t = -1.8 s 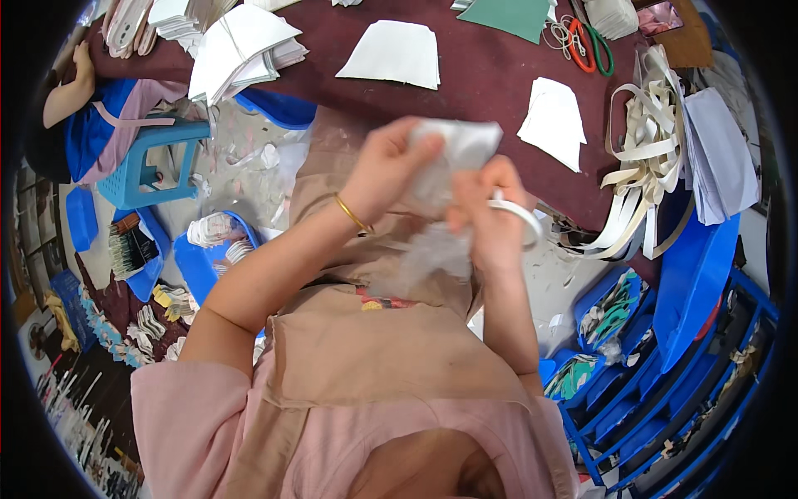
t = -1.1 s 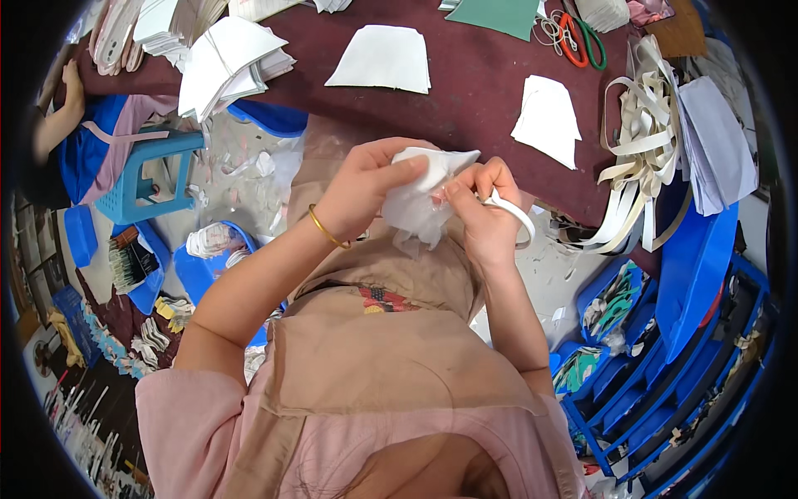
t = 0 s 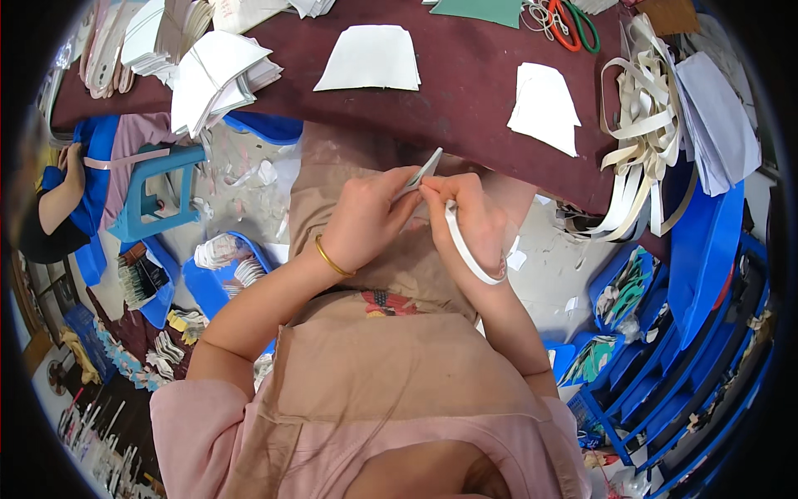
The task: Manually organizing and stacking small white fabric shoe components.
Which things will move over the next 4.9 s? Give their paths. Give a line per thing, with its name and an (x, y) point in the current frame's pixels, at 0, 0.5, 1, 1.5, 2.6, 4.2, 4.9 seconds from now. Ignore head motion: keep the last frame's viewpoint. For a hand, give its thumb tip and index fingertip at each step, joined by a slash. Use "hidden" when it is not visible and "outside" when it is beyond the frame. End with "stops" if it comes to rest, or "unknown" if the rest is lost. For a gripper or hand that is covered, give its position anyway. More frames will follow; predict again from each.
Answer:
small stack of white fabric pieces: (421, 175) (423, 198) (423, 212) (411, 225) (397, 221) (465, 113) (466, 108)
white-handled scissors: (463, 242) (487, 223) (494, 217) (492, 230) (474, 237) (609, 260) (515, 152)
crumpled bunch of translucent film: hidden hidden hidden hidden hidden (560, 279) (452, 180)
left hand: (419, 198)/(421, 173) (417, 209)/(422, 181) (418, 220)/(423, 206) (412, 221)/(424, 210) (405, 204)/(410, 199) (463, 76)/(449, 77) (466, 81)/(450, 85)
right hand: (429, 187)/(443, 189) (434, 195)/(457, 189) (427, 205)/(463, 195) (431, 222)/(461, 219) (421, 217)/(448, 222) (600, 250)/(607, 246) (461, 130)/(479, 137)

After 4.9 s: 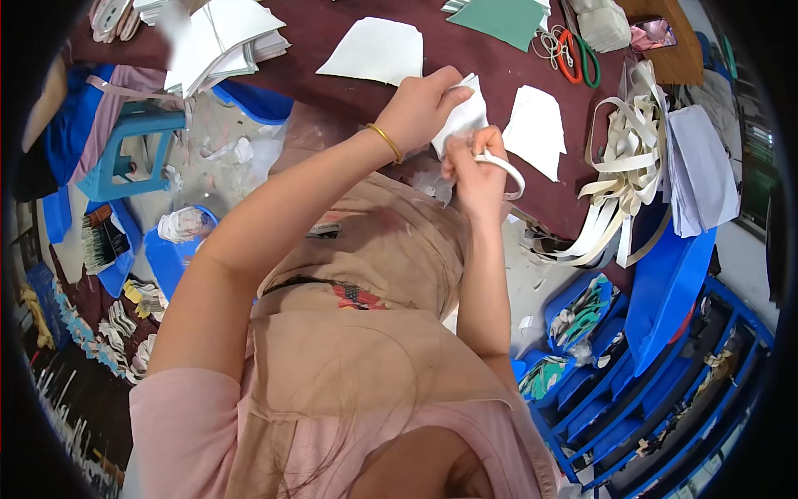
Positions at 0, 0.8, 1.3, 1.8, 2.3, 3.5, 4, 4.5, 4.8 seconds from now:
small stack of white fabric pieces: (461, 119) (480, 116) (482, 141) (460, 130) (459, 150) (404, 120) (424, 125) (436, 131) (417, 137)
white-handled scissors: (501, 168) (514, 205) (512, 218) (510, 226) (507, 230) (511, 257) (489, 223) stops
crumpled bunch of translucent film: (435, 186) (462, 193) (432, 219) (439, 209) (446, 249) (471, 232) (459, 172) (455, 181) (450, 189)
left hand: (468, 93)/(450, 93) (461, 141)/(465, 130) (470, 152)/(479, 134) (458, 151)/(463, 129) (454, 184)/(462, 157) (412, 147)/(407, 140) (418, 163)/(414, 150) (434, 168)/(437, 163) (436, 176)/(437, 159)
right hand: (453, 138)/(470, 148) (500, 155)/(501, 165) (481, 191)/(504, 200) (461, 196)/(491, 210) (475, 234)/(494, 232) (464, 260)/(486, 268) (436, 176)/(464, 192) (448, 180)/(467, 184) (443, 186)/(467, 193)

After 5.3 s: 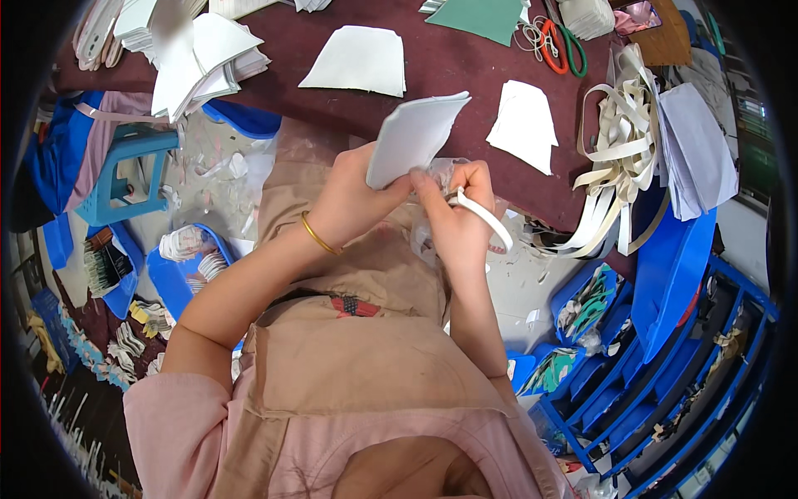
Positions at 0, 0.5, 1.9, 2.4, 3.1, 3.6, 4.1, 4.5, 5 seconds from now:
small stack of white fabric pieces: (413, 138) (427, 144) (434, 91) (435, 90) (432, 95) (435, 90) (434, 86) (433, 90) (435, 97)
white-handled scissors: (481, 215) (483, 202) (475, 174) (479, 152) (503, 139) (524, 154) (450, 169) (431, 169) (444, 172)
crumpled bunch of translucent film: (435, 193) (430, 194) (453, 119) (459, 109) (459, 142) (480, 206) (438, 117) (425, 118) (425, 122)
left hand: (409, 181)/(407, 163) (411, 178)/(415, 161) (419, 131)/(415, 132) (427, 125)/(421, 126) (425, 134)/(427, 128) (429, 121)/(428, 120) (425, 86)/(428, 112) (419, 87)/(422, 108) (422, 92)/(425, 105)
right hand: (419, 180)/(453, 192) (427, 173)/(456, 177) (446, 131)/(466, 140) (439, 121)/(461, 121) (467, 131)/(479, 120) (533, 169)/(525, 163) (406, 136)/(425, 142) (400, 130)/(410, 135) (396, 138)/(404, 145)

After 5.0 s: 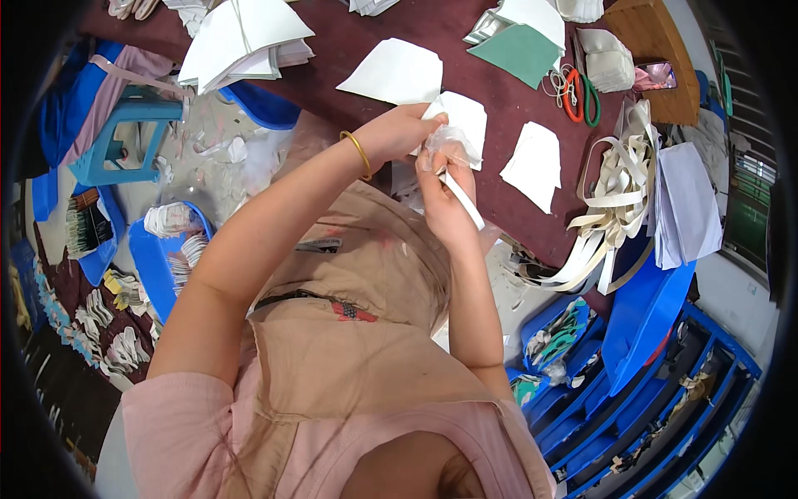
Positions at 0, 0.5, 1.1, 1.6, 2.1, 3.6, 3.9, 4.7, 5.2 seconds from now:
small stack of white fabric pieces: (460, 124) (455, 115) (456, 117) (457, 123) (458, 131) (469, 236) (463, 242) (457, 246) (426, 240)
white-handled scissors: (460, 198) (483, 201) (452, 187) (467, 190) (477, 239) (541, 275) (533, 279) (522, 293) (481, 284)
crumpled bunch of translucent film: (450, 147) (468, 159) (447, 134) (445, 146) (447, 211) (538, 229) (533, 234) (519, 251) (504, 234)
left hand: (451, 118)/(447, 129) (451, 105)/(448, 118) (445, 108)/(446, 121) (440, 122)/(446, 125) (451, 121)/(450, 120) (415, 202)/(404, 190) (414, 203)/(407, 200) (416, 202)/(411, 200) (432, 221)/(436, 204)
right hand: (420, 158)/(427, 166) (432, 161)/(450, 168) (419, 144)/(424, 143) (417, 159)/(419, 157) (437, 207)/(451, 211) (501, 228)/(528, 247) (493, 232)/(520, 251) (489, 248)/(513, 265) (462, 230)/(485, 245)

